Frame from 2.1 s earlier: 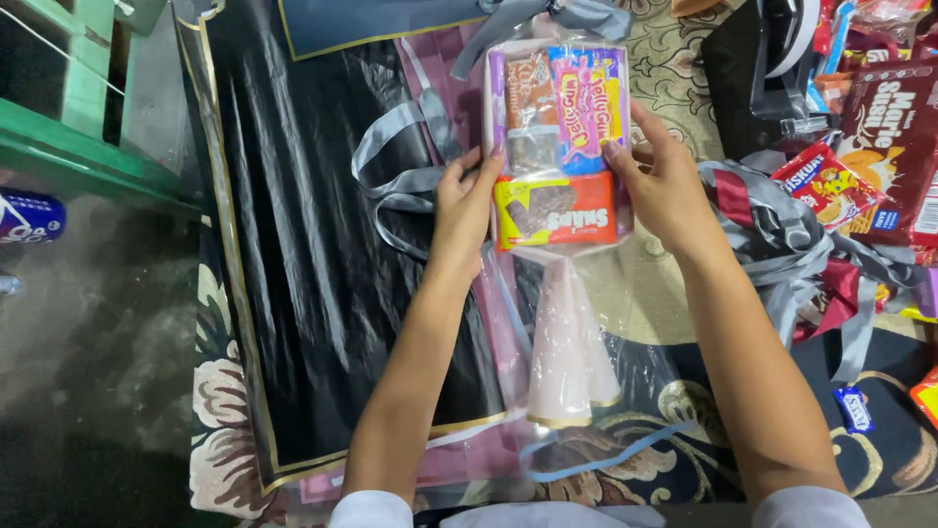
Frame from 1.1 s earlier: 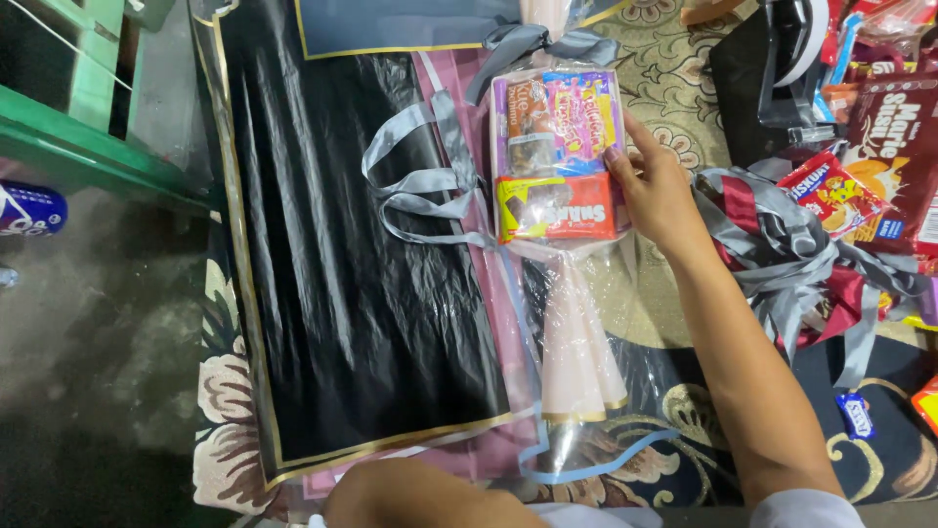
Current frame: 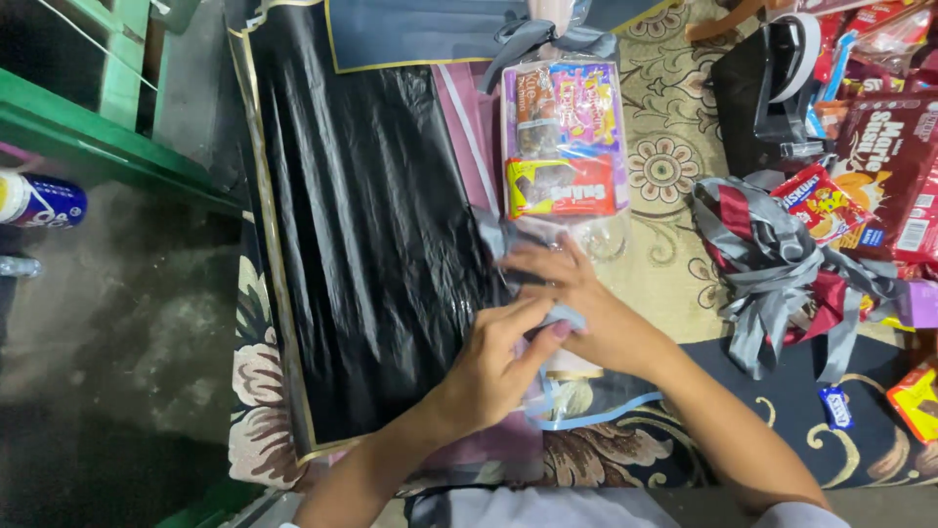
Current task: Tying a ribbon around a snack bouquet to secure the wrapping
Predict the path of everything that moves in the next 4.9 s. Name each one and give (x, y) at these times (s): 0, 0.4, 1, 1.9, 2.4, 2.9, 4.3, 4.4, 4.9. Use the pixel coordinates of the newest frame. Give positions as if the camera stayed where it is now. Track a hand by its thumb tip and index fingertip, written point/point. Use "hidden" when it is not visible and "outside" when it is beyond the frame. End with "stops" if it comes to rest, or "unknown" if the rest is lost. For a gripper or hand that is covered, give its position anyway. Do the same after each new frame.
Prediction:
grey satin ribbon: (525, 279) (351, 322) (476, 260) (458, 266) (442, 265) (483, 263) (528, 287) (526, 284) (533, 252)
left hand: (576, 325)/(563, 342) (257, 312)/(264, 308) (577, 324)/(574, 261) (464, 258)/(455, 237) (481, 262)/(486, 269) (539, 271)/(547, 273) (497, 311)/(493, 275) (490, 291)/(490, 286) (484, 239)/(508, 245)
right hand: (531, 327)/(517, 301) (593, 324)/(598, 312) (557, 314)/(559, 306) (634, 277)/(635, 268) (672, 251)/(667, 242) (612, 278)/(598, 239) (717, 224)/(708, 220) (719, 214)/(707, 209) (677, 258)/(663, 217)

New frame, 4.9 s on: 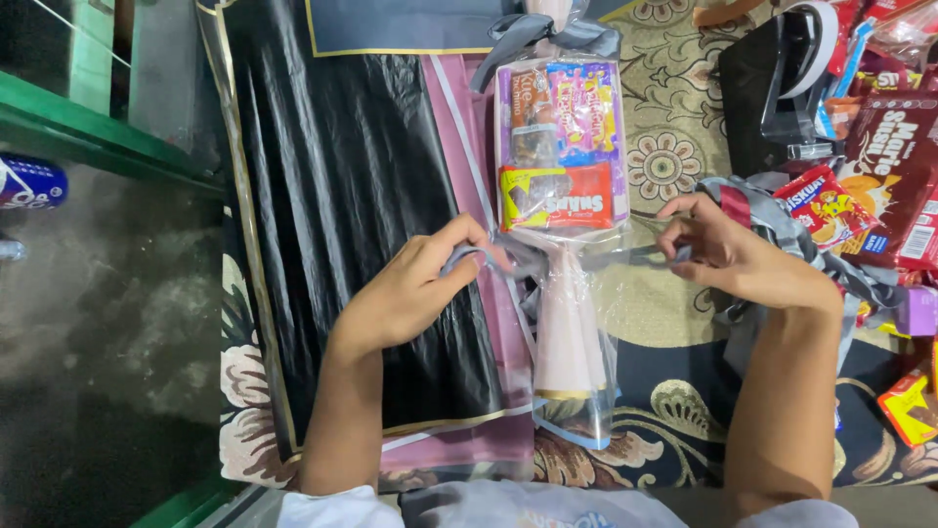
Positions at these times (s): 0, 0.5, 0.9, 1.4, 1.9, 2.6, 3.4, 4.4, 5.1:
cellophane-wrapped snack bouquet: (560, 167) (560, 167) (560, 167) (565, 169) (590, 160) (575, 219) (569, 219) stops
grey satin ribbon: (525, 264) (506, 240) (517, 204) (521, 252) (564, 244) (527, 296) (618, 305) (629, 263) (595, 228)
left hand: (473, 258)/(499, 264) (445, 173)/(471, 121) (518, 184)/(497, 90) (502, 167)/(528, 153) (523, 167)/(540, 128) (452, 197)/(465, 164) (564, 253)/(568, 143) (590, 225)/(600, 180) (572, 200)/(579, 217)
right hand: (673, 269)/(659, 226) (631, 297)/(636, 271) (631, 265)/(618, 259) (695, 279)/(687, 230) (673, 181)/(648, 163) (708, 282)/(734, 289) (673, 307)/(659, 303) (631, 222)/(644, 211) (635, 252)/(634, 213)

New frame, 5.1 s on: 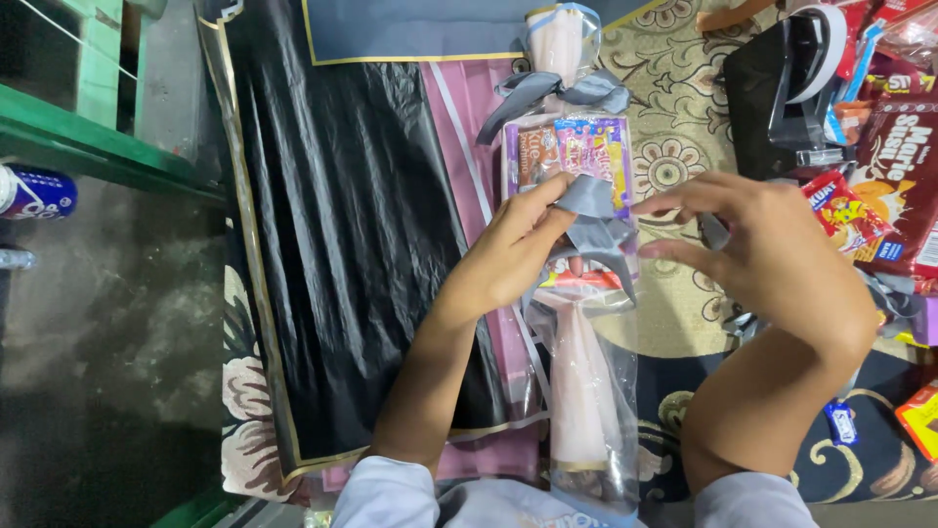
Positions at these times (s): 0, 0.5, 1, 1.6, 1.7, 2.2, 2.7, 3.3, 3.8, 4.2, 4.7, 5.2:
grey satin ribbon: (598, 235) (589, 236) (580, 243) (578, 260) (585, 278) (572, 294) (565, 299) (579, 295) (578, 298) (578, 295) (579, 290) (572, 295)
left hand: (575, 206)/(582, 224) (559, 186)/(566, 177) (545, 182)/(563, 159) (464, 245)/(465, 249) (439, 256)/(439, 264) (534, 251)/(534, 183) (534, 261)/(535, 187) (534, 236)/(540, 228) (515, 329)/(504, 310) (503, 305)/(500, 305) (497, 296)/(482, 260) (457, 297)/(450, 296)
right hand: (640, 259)/(638, 220) (616, 295)/(604, 278) (630, 254)/(601, 233) (709, 249)/(719, 266) (727, 247)/(749, 269) (649, 278)/(644, 272) (589, 285)/(586, 275) (602, 276)/(586, 270) (654, 313)/(667, 300) (633, 303)/(643, 297) (652, 293)/(654, 267) (707, 298)/(708, 298)

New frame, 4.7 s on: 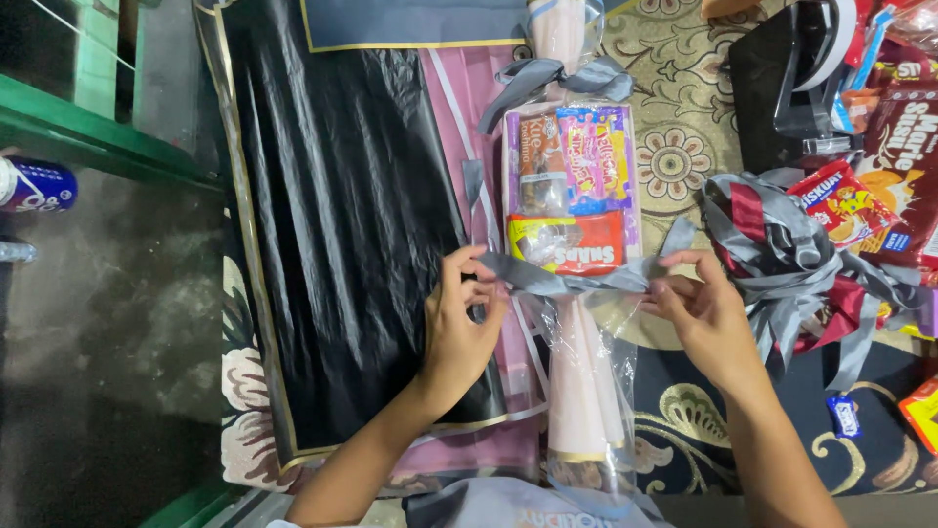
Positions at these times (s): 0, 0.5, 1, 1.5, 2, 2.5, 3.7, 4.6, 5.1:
left hand: (496, 289)/(481, 253) (456, 290)/(449, 289) (450, 291)/(455, 260) (529, 305)/(529, 305) (479, 301)/(476, 303) (537, 336)/(543, 330) (578, 337)/(569, 317) (569, 329)/(563, 313) (561, 319)/(556, 291)
right hand: (653, 287)/(655, 260) (709, 291)/(710, 291) (685, 301)/(682, 272) (640, 301)/(635, 302) (703, 312)/(686, 299) (620, 331)/(609, 356) (615, 310)/(610, 304) (578, 325)/(567, 312) (599, 322)/(603, 333)

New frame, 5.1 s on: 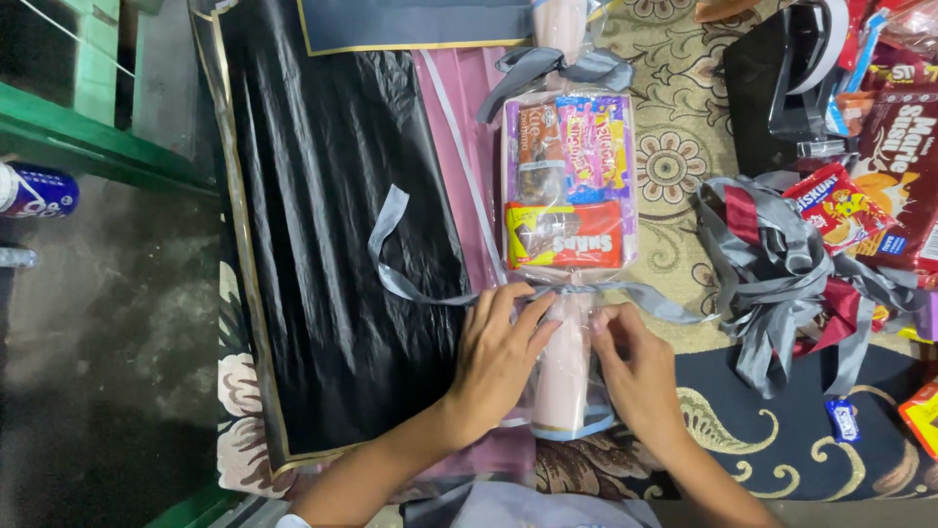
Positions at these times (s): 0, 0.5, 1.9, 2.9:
grey satin ribbon: (569, 287) (572, 285) (578, 271) (583, 261)
left hand: (557, 321)/(551, 293) (544, 293)/(539, 292) (557, 239)/(567, 239) (578, 267)/(570, 246)
right hand: (595, 323)/(599, 335) (625, 284)/(627, 284) (619, 251)/(608, 244) (594, 260)/(599, 242)

